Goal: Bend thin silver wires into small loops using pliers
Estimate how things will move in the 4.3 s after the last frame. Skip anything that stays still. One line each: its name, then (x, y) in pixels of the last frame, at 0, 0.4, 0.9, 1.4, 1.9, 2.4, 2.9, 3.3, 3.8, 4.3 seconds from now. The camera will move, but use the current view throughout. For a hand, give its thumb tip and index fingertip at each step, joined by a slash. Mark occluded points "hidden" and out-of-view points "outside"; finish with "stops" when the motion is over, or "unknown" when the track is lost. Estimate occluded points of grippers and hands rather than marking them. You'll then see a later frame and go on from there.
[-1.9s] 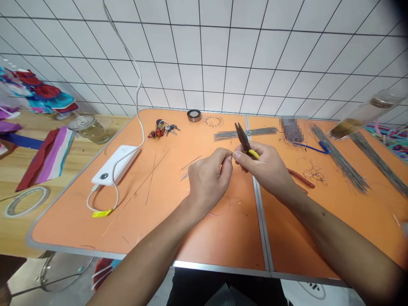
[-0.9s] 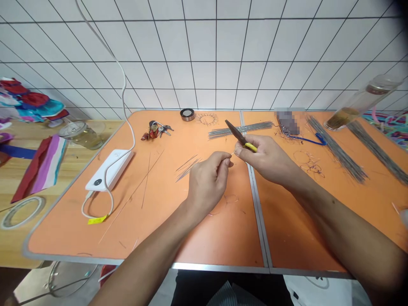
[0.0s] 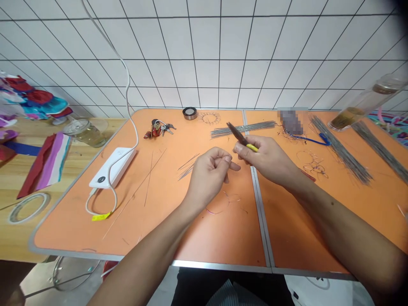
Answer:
yellow-handled pliers: (242, 139) (241, 154) (239, 168) stops
thin bent silver wire: (231, 156) (230, 157) (230, 155) (228, 167) (239, 175) (238, 185) (245, 178) (250, 177) (240, 168) (243, 173)
thin curved silver wire: (217, 211) (217, 211) (217, 211) (217, 211) (220, 207) (226, 182) (243, 191) (242, 186) (241, 183) (240, 183)
left hand: (231, 155)/(230, 162) (236, 154)/(229, 156) (238, 152)/(230, 156) (238, 151)/(232, 161) (214, 189)/(218, 190) (217, 180)/(218, 183) (243, 168)/(238, 172) (238, 165)/(234, 172) (242, 171)/(239, 174) (237, 171)/(234, 174)
right hand: (236, 146)/(244, 155) (233, 163)/(238, 166) (230, 150)/(232, 155) (225, 149)/(232, 153) (239, 178)/(243, 179) (242, 187)/(244, 189) (248, 183)/(250, 187) (253, 174)/(253, 178) (249, 173)/(248, 179) (249, 175)/(249, 173)

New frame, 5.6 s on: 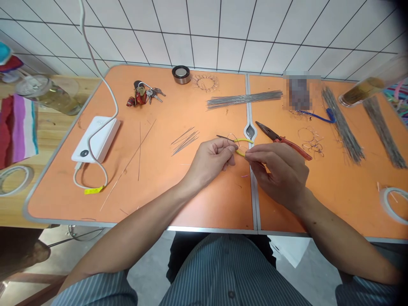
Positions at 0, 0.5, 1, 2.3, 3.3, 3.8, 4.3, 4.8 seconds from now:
thin bent silver wire: (240, 150) (240, 151) (247, 153) (234, 143) (240, 156) (247, 149) (245, 147) (242, 149)
thin curved silver wire: (240, 166) (240, 168) (241, 171) (235, 157) (237, 167) (243, 163) (242, 161) (239, 162)
left hand: (237, 147)/(238, 152) (236, 150)/(239, 150) (242, 160)/(244, 159) (239, 149)/(235, 148) (242, 164)/(238, 154) (247, 154)/(243, 160) stops
right hand: (251, 156)/(245, 164) (252, 156)/(246, 163) (255, 150)/(251, 156) (240, 175)/(236, 186) (241, 158)/(243, 166) (251, 146)/(250, 152) (246, 147)/(247, 152) (243, 147)/(245, 153)

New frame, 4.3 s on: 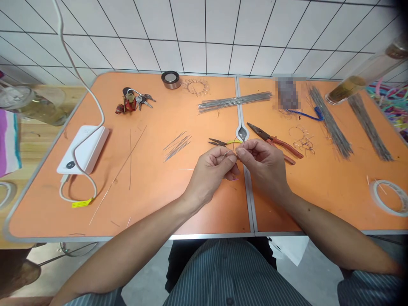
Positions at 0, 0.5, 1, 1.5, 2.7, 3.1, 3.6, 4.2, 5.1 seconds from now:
red-handled long-nose pliers: (270, 139) (270, 139) (270, 139) (270, 139) (275, 134) (247, 145) (246, 146) (242, 149) (242, 155)
thin bent silver wire: (236, 150) (233, 151) (232, 152) (230, 150) (216, 137) (216, 132) (212, 125) stops
thin curved silver wire: (233, 163) (231, 164) (229, 165) (228, 166) (215, 164) (218, 160) (216, 157) (215, 158) hidden
left hand: (240, 154)/(235, 161) (240, 156)/(235, 159) (235, 157)/(232, 159) (236, 151)/(230, 158) (221, 140)/(213, 145) (220, 139)/(213, 144) (212, 137)/(207, 141) stops
right hand: (237, 149)/(238, 154) (234, 150)/(236, 155) (230, 150)/(234, 156) (230, 151)/(232, 155) (278, 139)/(279, 136) (251, 152)/(253, 159) (255, 147)/(241, 141) (252, 153)/(241, 142) (249, 160)/(238, 146)

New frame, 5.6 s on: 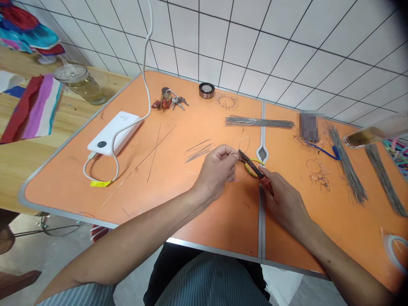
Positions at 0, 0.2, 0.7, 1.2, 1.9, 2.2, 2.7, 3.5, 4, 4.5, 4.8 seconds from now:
red-handled long-nose pliers: (262, 177) (262, 177) (262, 179) (262, 179) (263, 180) (263, 178) (262, 178) (262, 177) (263, 178) (271, 169) (273, 169)
thin bent silver wire: (243, 144) (243, 144) (243, 145) (244, 145) (244, 146) (244, 146) (244, 146) (244, 145) (244, 146) (245, 149) (253, 160)
left hand: (239, 154)/(235, 159) (240, 154)/(235, 158) (241, 156)/(235, 159) (242, 159)/(236, 160) (242, 160)/(237, 160) (242, 159)/(237, 159) (241, 159)/(236, 160) (241, 157)/(237, 159) (241, 158)/(237, 160) (244, 160)/(242, 162) (250, 169)/(249, 172)
right hand: (265, 182)/(258, 169) (265, 183)/(257, 169) (263, 183)/(254, 172) (264, 184)/(254, 177) (265, 185)/(257, 179) (265, 182)/(257, 168) (265, 182)/(255, 175) (266, 182)/(257, 168) (267, 183)/(258, 169) (259, 176)/(257, 172) (254, 177)/(257, 168)

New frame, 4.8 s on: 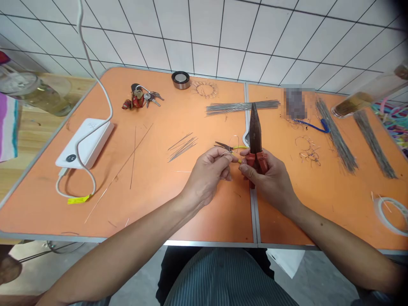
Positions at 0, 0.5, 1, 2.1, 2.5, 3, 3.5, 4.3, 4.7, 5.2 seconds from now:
red-handled long-nose pliers: (256, 153) (258, 151) (260, 150) (282, 160) (282, 164) (282, 157) stops
thin bent silver wire: (235, 148) (235, 149) (240, 155) (236, 144) (236, 146) (235, 147) stops
thin curved silver wire: (228, 165) (232, 170) (235, 174) (231, 167) hidden hidden hidden hidden hidden hidden
left hand: (233, 157)/(232, 160) (235, 157)/(235, 162) (242, 162)/(234, 167) (236, 156)/(230, 160) (232, 156)/(231, 161) (230, 156)/(231, 161) (234, 158)/(235, 163) (235, 159)/(236, 162) (233, 157)/(235, 160) (231, 158)/(236, 161)
right hand: (237, 165)/(241, 155) (240, 162)/(242, 154) (241, 161)/(244, 153) (279, 167)/(273, 161) (300, 169)/(282, 158) (305, 157)/(290, 144) (308, 155)/(290, 144) (309, 157)/(291, 150) unknown

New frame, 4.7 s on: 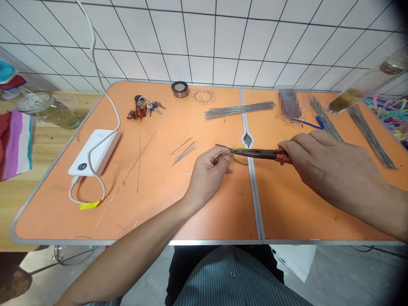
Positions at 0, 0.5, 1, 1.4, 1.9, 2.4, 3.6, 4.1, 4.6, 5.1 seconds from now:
red-handled long-nose pliers: (279, 155) (278, 156) (277, 156) (277, 156) (276, 156) (283, 166) (313, 177) stops
thin bent silver wire: (233, 149) (232, 149) (232, 149) (232, 149) (232, 150) (227, 155) (230, 166) (239, 165) (249, 163) (246, 161)
thin curved silver wire: hidden hidden hidden hidden hidden (224, 169) hidden (233, 181) (242, 185) (238, 187)
left hand: (232, 156)/(234, 158) (230, 157)/(235, 160) (230, 157)/(234, 159) (230, 157)/(234, 160) (231, 158)/(233, 161) (231, 155)/(229, 158) (235, 162)/(234, 164) (242, 163)/(240, 162) (246, 170)/(243, 169) (245, 167)/(242, 172)

